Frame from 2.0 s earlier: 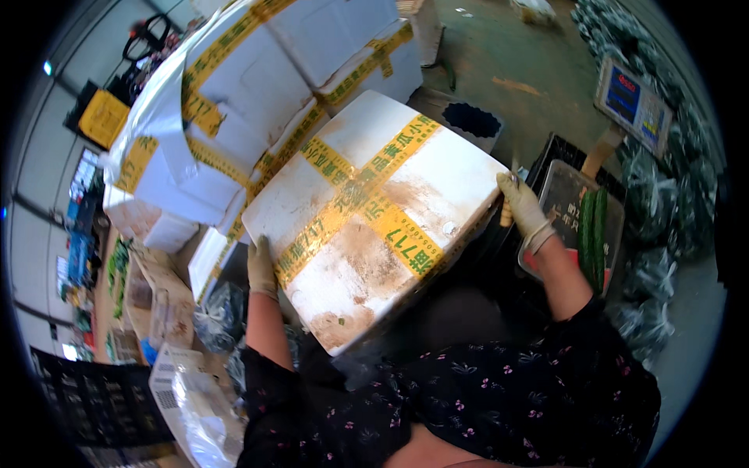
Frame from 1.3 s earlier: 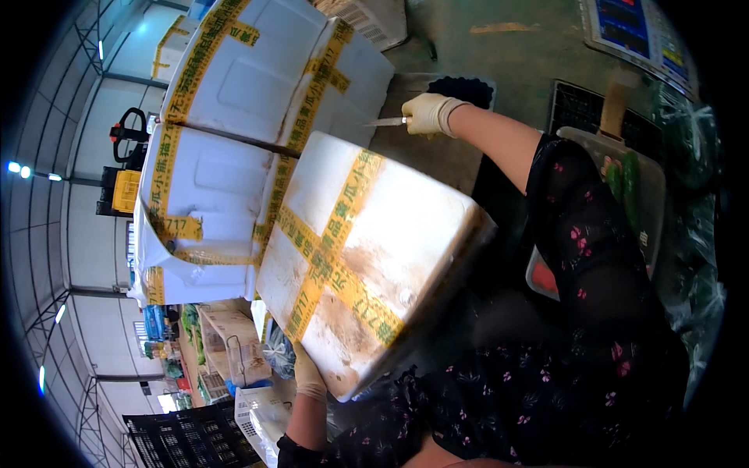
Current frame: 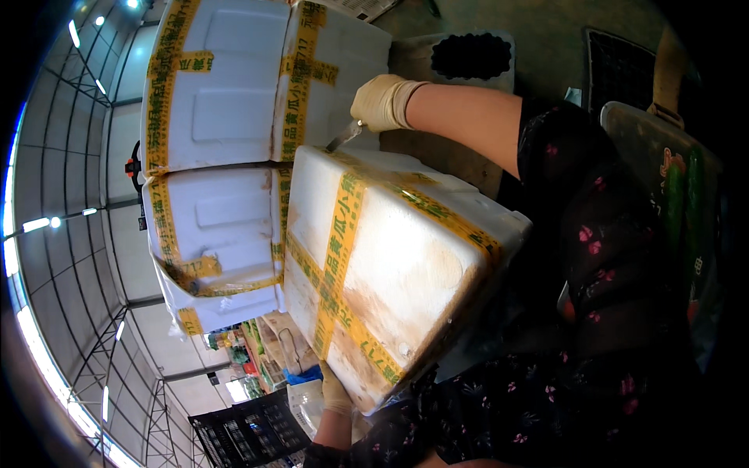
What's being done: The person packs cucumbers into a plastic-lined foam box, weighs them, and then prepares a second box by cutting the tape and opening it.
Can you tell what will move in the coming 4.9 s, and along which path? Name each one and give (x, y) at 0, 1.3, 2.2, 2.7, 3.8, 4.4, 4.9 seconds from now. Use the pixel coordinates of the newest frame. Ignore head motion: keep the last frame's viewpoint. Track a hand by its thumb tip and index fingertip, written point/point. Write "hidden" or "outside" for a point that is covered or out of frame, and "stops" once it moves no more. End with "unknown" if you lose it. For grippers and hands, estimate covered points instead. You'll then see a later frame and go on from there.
white foam box of cucumbers: (404, 269) (410, 286) (373, 299) stops
white foam lid with yellow tape: (369, 269) (366, 247) (255, 189) (257, 161) (227, 318) (276, 371) (280, 397)
knife with wooden handle: (355, 128) (560, 244) (468, 390) (307, 309) (439, 135) (330, 369) (217, 429)
left hand: (319, 357)/(339, 344) (338, 365)/(356, 352) (224, 367)/(220, 350) (223, 334)/(220, 322) (240, 437)/(241, 432) (313, 433)/(317, 426) (322, 451)/(323, 444)
right hand: (379, 122)/(379, 118) (581, 259)/(586, 249) (439, 401)/(453, 355) (310, 312)/(317, 301) (447, 150)/(461, 142) (348, 390)/(344, 366) (237, 436)/(224, 428)

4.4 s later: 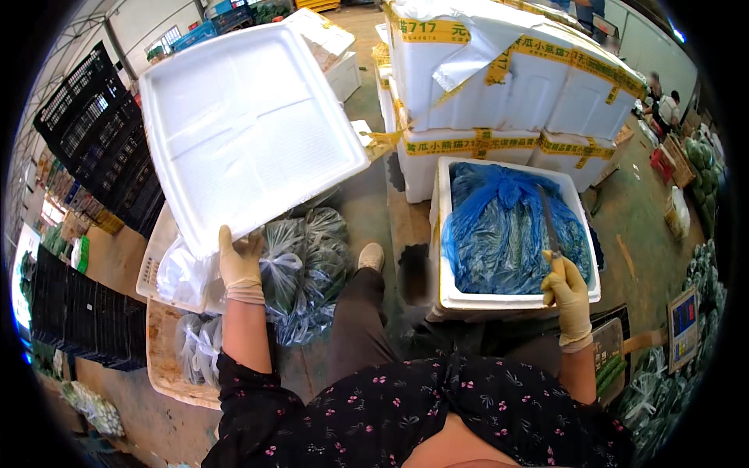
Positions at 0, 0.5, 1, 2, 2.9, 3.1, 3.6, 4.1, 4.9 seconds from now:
white foam lid with yellow tape: (248, 131) (212, 148) (176, 136) (340, 127) stops
knife with wooden handle: (555, 248) (444, 80) (394, 253) (487, 248) hidden hidden hidden hidden hidden
blue plastic liner bag: (515, 229) (515, 229) (515, 229) (515, 229) (515, 229) (515, 229) (510, 243) (509, 245) (495, 226)
left hand: (223, 228)/(233, 227) (200, 258)/(210, 251) (186, 239)/(192, 234) (447, 261)/(455, 266) (413, 241)/(408, 249) (414, 230)/(406, 233) (448, 194)/(449, 191) (493, 185)/(494, 176) (351, 197)/(357, 205)
right hand: (554, 271)/(549, 256) (429, 125)/(420, 88) (405, 258)/(403, 269) (483, 283)/(481, 260) (549, 287)/(555, 265) (551, 282)/(556, 260) (540, 213)/(542, 201) (536, 180)/(534, 177) (616, 228)/(615, 227)

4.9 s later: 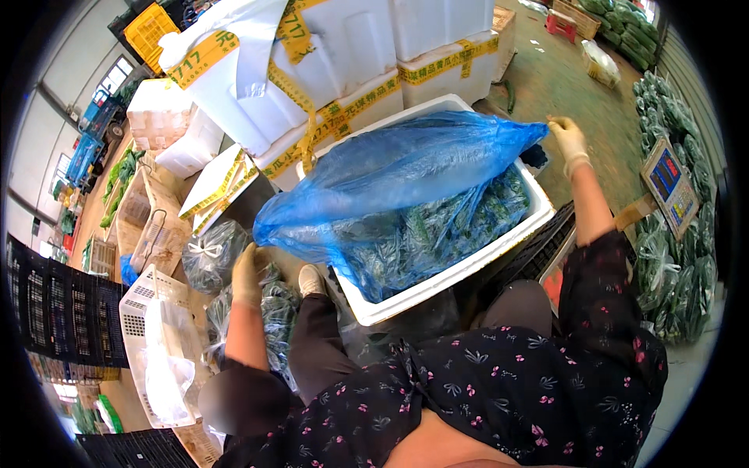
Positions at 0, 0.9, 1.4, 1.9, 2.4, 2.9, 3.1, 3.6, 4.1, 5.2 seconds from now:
blue plastic liner bag: (404, 193) (421, 185) (408, 204) (422, 193) (420, 192) (434, 153) (433, 175) (454, 236) (450, 220) (431, 211)
left hand: (248, 246)/(260, 249) (388, 98)/(375, 84) (308, 141)/(312, 148) (289, 209)/(301, 208) (354, 179)/(346, 158) (360, 286)/(369, 277) (389, 321)/(401, 314) (444, 359)/(458, 338) (449, 335)/(459, 309) (303, 313)/(313, 294)
right hand: (551, 121)/(551, 120) (469, 14)/(464, 9) (454, 84)/(457, 90) (470, 97)/(466, 82) (468, 84)/(469, 80) (505, 95)/(507, 89) (451, 161)/(431, 134) (544, 207)/(545, 160) (574, 213)/(576, 200) (568, 198)/(565, 191)

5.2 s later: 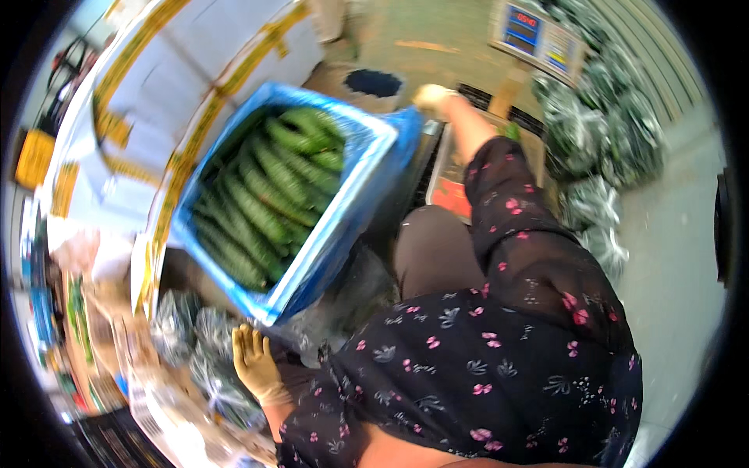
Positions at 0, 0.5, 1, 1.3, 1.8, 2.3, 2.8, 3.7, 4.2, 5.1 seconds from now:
blue plastic liner bag: (295, 201) (275, 203) (300, 198) (296, 196) (286, 193) stops
pair of green cucumbers: (513, 132) (513, 132) (513, 132) (513, 132) (513, 132) (513, 132) (513, 132) (496, 163) (504, 165) (504, 152)
left hand: (235, 348)/(235, 329) (258, 309)/(257, 298) (312, 302)/(301, 294) (320, 301)/(308, 292) (305, 310)/(296, 312) (333, 419)/(301, 330) (432, 423)/(438, 393) (419, 444)/(402, 432) (408, 467)/(385, 463) (294, 344)/(297, 336)
right hand: (415, 110)/(412, 106) (345, 113)/(346, 109) (390, 126)/(391, 129) (437, 78)/(432, 85) (440, 105)/(425, 99) (573, 223)/(570, 219) (531, 221)/(533, 204) (501, 200)/(510, 176) (512, 190)/(522, 160) (499, 192)/(519, 154)

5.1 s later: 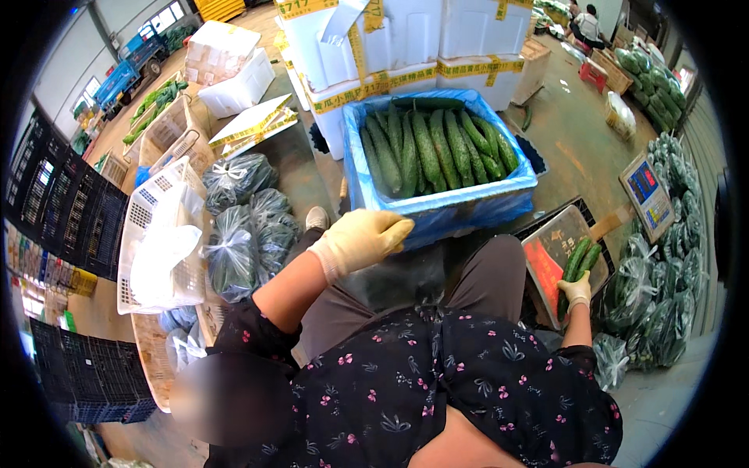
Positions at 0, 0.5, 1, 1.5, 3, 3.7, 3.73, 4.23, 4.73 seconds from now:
pair of green cucumbers: (579, 264) (580, 267) (538, 164) (453, 129) hidden hidden hidden hidden hidden
metal wire crate handle: hidden hidden hidden hidden hidden (225, 408) (225, 407) (217, 418) (179, 378)
left hand: (410, 228)/(403, 233) (323, 267)/(313, 246) (312, 329)/(309, 327) (318, 335)/(319, 332) (234, 317)/(237, 312) (225, 404)/(234, 396) (224, 405)/(234, 397) (245, 412)/(251, 412) (207, 348)/(208, 359)
right hand: (561, 284)/(589, 270) (562, 284)/(589, 274) (534, 204)/(549, 170) (462, 152)/(470, 126) (397, 232)/(383, 220) (300, 266)/(292, 263) (301, 262)/(295, 260) (342, 246)/(331, 243) (340, 256)/(327, 251)

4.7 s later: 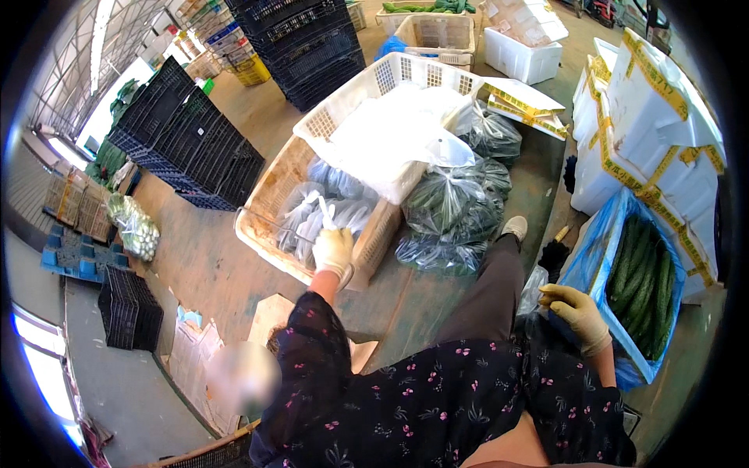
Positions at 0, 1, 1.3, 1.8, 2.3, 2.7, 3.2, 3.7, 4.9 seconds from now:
white perforated basket of plastic bags: (390, 123) (338, 191) (357, 201) (356, 204) (294, 227) (279, 222) (276, 228) stops
metal wire crate handle: (302, 234) (339, 274) stops
black cloth: hidden hidden hidden hidden hidden hidden hidden (261, 262) (247, 244)
left hand: (347, 231)/(336, 238) (309, 257)/(302, 255) (366, 290)/(356, 284) (299, 234)/(305, 229) (258, 276)/(261, 271) (231, 264)/(220, 254) (321, 260)/(325, 259) (314, 263)/(301, 245) (213, 234)/(218, 219)
right hand: (554, 304)/(546, 288) (507, 280)/(497, 270) (453, 285)/(453, 275) (450, 266)/(449, 276) (399, 225)/(396, 224) (447, 266)/(446, 263) (474, 274)/(469, 273) (485, 269)/(478, 270) (506, 283)/(496, 283)

